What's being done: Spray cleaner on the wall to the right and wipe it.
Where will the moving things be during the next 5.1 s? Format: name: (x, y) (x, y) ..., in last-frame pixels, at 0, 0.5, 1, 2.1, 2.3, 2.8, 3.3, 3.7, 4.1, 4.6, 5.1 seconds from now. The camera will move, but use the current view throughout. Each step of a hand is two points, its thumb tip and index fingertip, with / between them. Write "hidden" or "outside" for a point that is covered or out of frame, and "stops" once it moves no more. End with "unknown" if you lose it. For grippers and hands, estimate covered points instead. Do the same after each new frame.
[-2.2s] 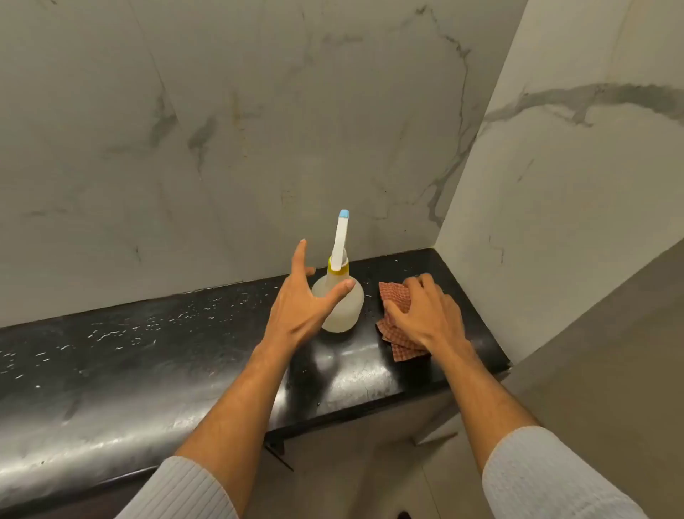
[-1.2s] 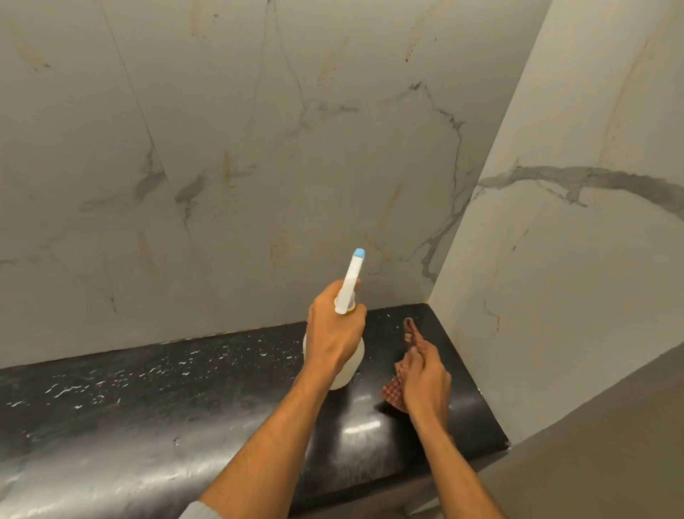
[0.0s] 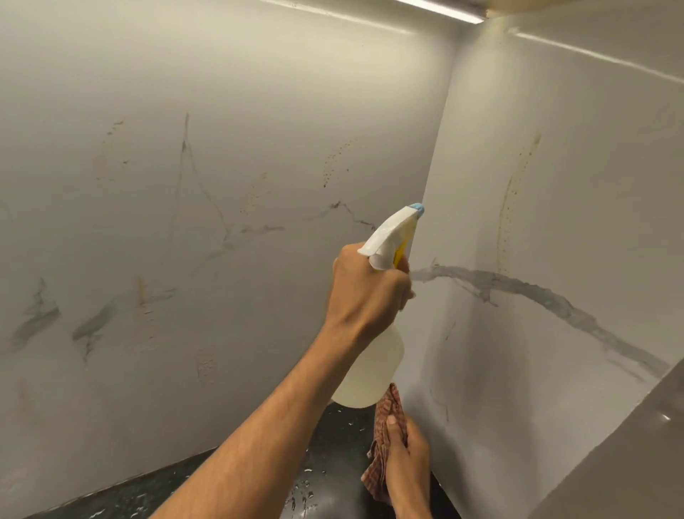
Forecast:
white spray bottle with blue nozzle: (376, 316) (402, 279) (411, 345) hidden hidden (363, 415) (360, 370) (356, 358) (373, 317) (364, 293) (381, 285)
red checkered cloth: (385, 441) (388, 438) (380, 471) hidden hidden (417, 439) (485, 219) (472, 306) (462, 263) (487, 238) (524, 110)
left hand: (395, 293)/(403, 285) (420, 258)/(453, 241) (439, 328)/(455, 326) unknown

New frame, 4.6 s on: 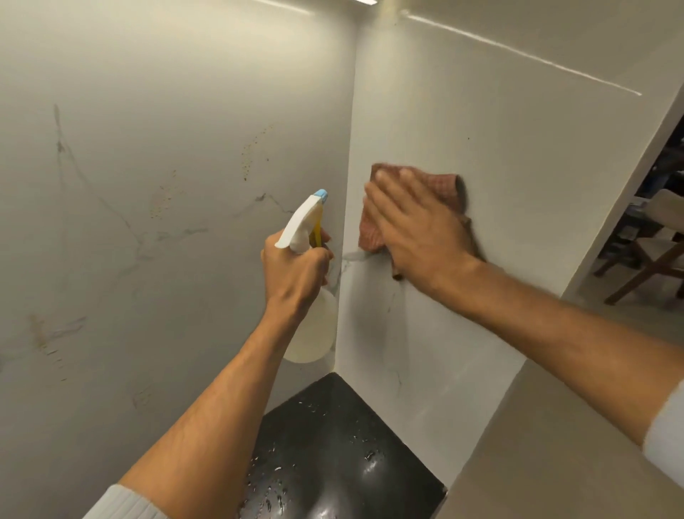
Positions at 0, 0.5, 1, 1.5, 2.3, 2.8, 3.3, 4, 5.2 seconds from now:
white spray bottle with blue nozzle: (307, 284) (322, 272) (340, 280) (328, 295) (308, 360) (314, 324) (321, 329) (298, 356) (324, 303)
red checkered cloth: (411, 212) (426, 90) (453, 121) (444, 143) (403, 352) (424, 307) (412, 352) (377, 298) (464, 225)
left hand: (325, 262)/(332, 240) (336, 254)/(343, 238) (350, 260)/(359, 242) (341, 272)/(351, 257) (324, 322)/(330, 316) (329, 296)/(343, 281) (338, 296)/(341, 291) (317, 336)/(323, 322) (346, 277)/(352, 265)
right hand: (391, 234)/(364, 182) (393, 128)/(391, 69) (419, 158)/(418, 80) (417, 159)/(421, 99) (388, 381)/(370, 335) (407, 321)/(383, 279) (395, 369)/(377, 332) (366, 318)/(345, 283) (424, 256)/(413, 192)

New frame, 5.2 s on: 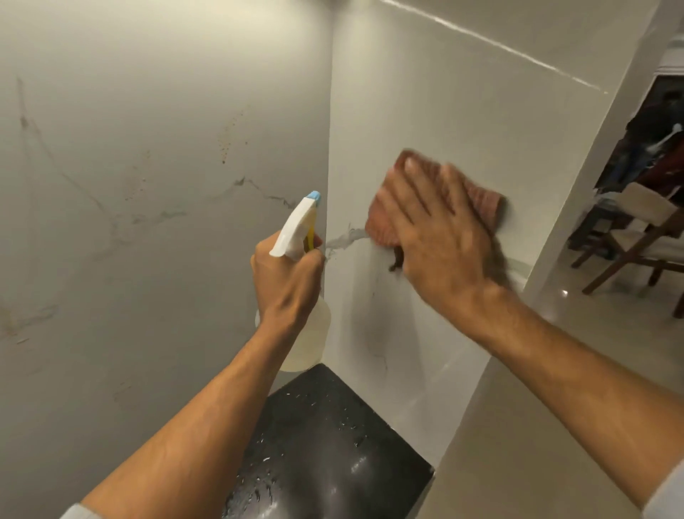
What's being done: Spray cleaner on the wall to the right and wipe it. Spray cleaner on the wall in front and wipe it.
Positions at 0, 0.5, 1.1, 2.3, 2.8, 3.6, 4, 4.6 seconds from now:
white spray bottle with blue nozzle: (296, 289) (367, 256) (347, 248) (294, 326) (245, 227) (257, 331) (256, 398) (237, 418)
red checkered cloth: (433, 208) (505, 134) (488, 201) (417, 405) (380, 371) (377, 344) (373, 346) (342, 327)
left hand: (316, 262)/(324, 250) (380, 234)/(391, 219) (360, 224)/(364, 215) (304, 296)/(308, 288) (259, 196)/(268, 185) (268, 290)/(268, 292) (271, 357)/(268, 363) (246, 371)/(250, 380)
right hand: (396, 241)/(381, 175) (459, 164)/(491, 94) (455, 229)/(466, 162) (398, 392)/(391, 392) (374, 357)/(365, 350) (372, 329)/(362, 326) (369, 331)/(359, 327) (347, 310)/(339, 306)

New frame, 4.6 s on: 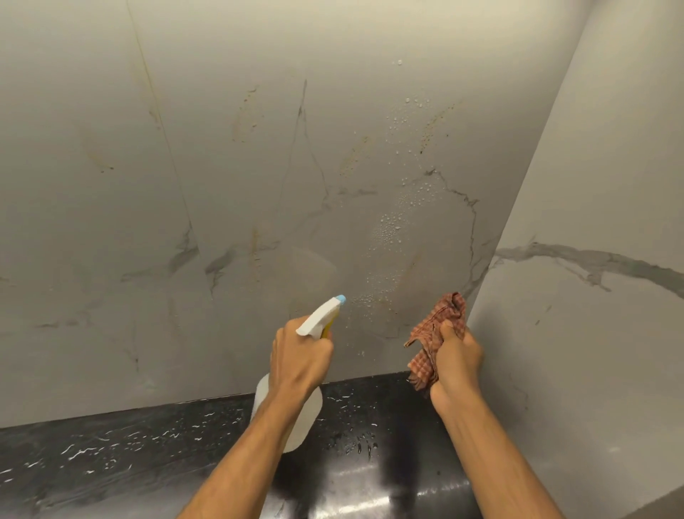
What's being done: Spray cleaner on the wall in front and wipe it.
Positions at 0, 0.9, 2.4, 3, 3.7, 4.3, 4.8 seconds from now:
white spray bottle with blue nozzle: (299, 377) (320, 231) (323, 284) (297, 316) (287, 337) (295, 332) (282, 279)
red checkered cloth: (435, 340) (452, 72) (478, 148) (397, 134) (402, 309) (413, 314) (378, 234)
left hand: (321, 340)/(321, 349) (327, 198)/(339, 194) (336, 261)/(347, 254) (309, 291)/(315, 289) (298, 313)/(305, 311) (306, 309)/(317, 305) (294, 253)/(301, 249)
right hand: (446, 325)/(440, 317) (411, 64)/(455, 20) (449, 140)/(495, 99) (361, 139)/(383, 97) (377, 298)/(412, 303) (395, 304)/(430, 301) (368, 256)/(355, 221)

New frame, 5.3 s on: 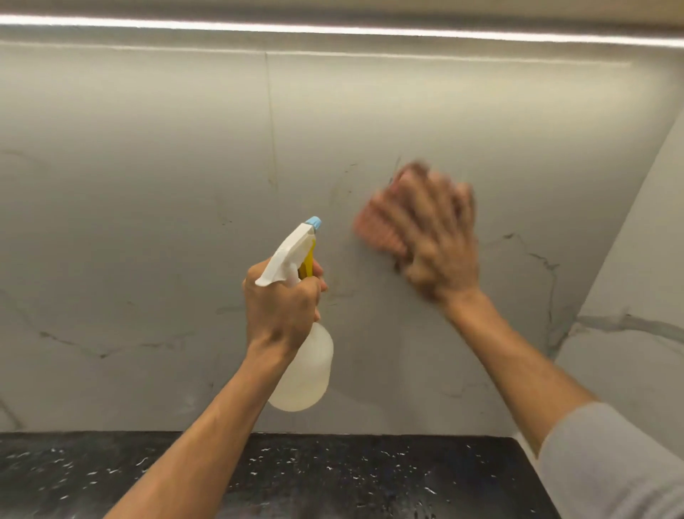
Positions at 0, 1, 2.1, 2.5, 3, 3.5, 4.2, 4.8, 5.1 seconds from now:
white spray bottle with blue nozzle: (296, 319) (209, 262) (213, 395) (222, 432) (198, 455) (197, 379) (211, 301) (192, 317) (196, 319)
red checkered cloth: (408, 214) (425, 350) (420, 348) (420, 349) (420, 343) (345, 210) (326, 104) (291, 225) (371, 114)
left hand: (310, 292)/(320, 284) (225, 239)/(238, 229) (241, 356)/(243, 362) (251, 403)/(261, 402) (226, 407)/(228, 415) (217, 355)/(225, 345) (224, 279)/(230, 266) (205, 291)/(216, 281) (212, 296)/(222, 287)
right hand: (396, 235)/(384, 193) (431, 367)/(429, 319) (422, 351)/(430, 314) (422, 351)/(429, 314) (420, 341)/(430, 306) (312, 217)/(344, 178) (287, 105)/(316, 65) (277, 239)/(258, 196) (334, 113)/(366, 72)

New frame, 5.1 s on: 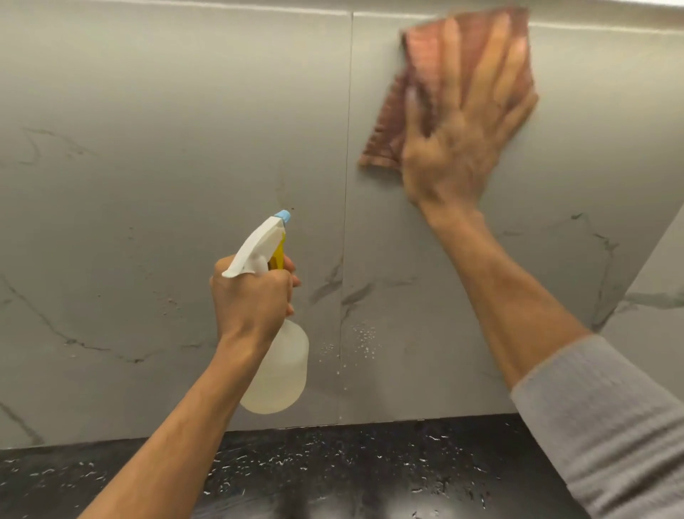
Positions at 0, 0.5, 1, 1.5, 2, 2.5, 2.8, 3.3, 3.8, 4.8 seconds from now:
white spray bottle with blue nozzle: (268, 317) (258, 320) (249, 328) (231, 357) (248, 380) (230, 377) (239, 363) (220, 387) (231, 401) (223, 370)
red checkered cloth: (454, 86) (411, 75) (341, 134) (334, 236) (399, 225) (437, 216) (411, 265) (338, 344) (369, 409) (357, 219)
left hand: (280, 290)/(294, 280) (270, 295)/(284, 284) (259, 299)/(272, 290) (242, 329)/(255, 318) (262, 355)/(274, 348) (246, 358)/(257, 348) (254, 349)/(264, 341) (234, 369)/(245, 357) (243, 379)/(254, 368) (238, 339)/(253, 323)
right hand: (415, 84)/(451, 38) (367, 67)/(410, 12) (314, 153)/(311, 93) (310, 250)/(301, 208) (371, 230)/(395, 187) (416, 211)/(482, 201) (382, 271)/(423, 230) (331, 358)/(312, 328) (388, 410)/(344, 406) (343, 230)/(334, 186)

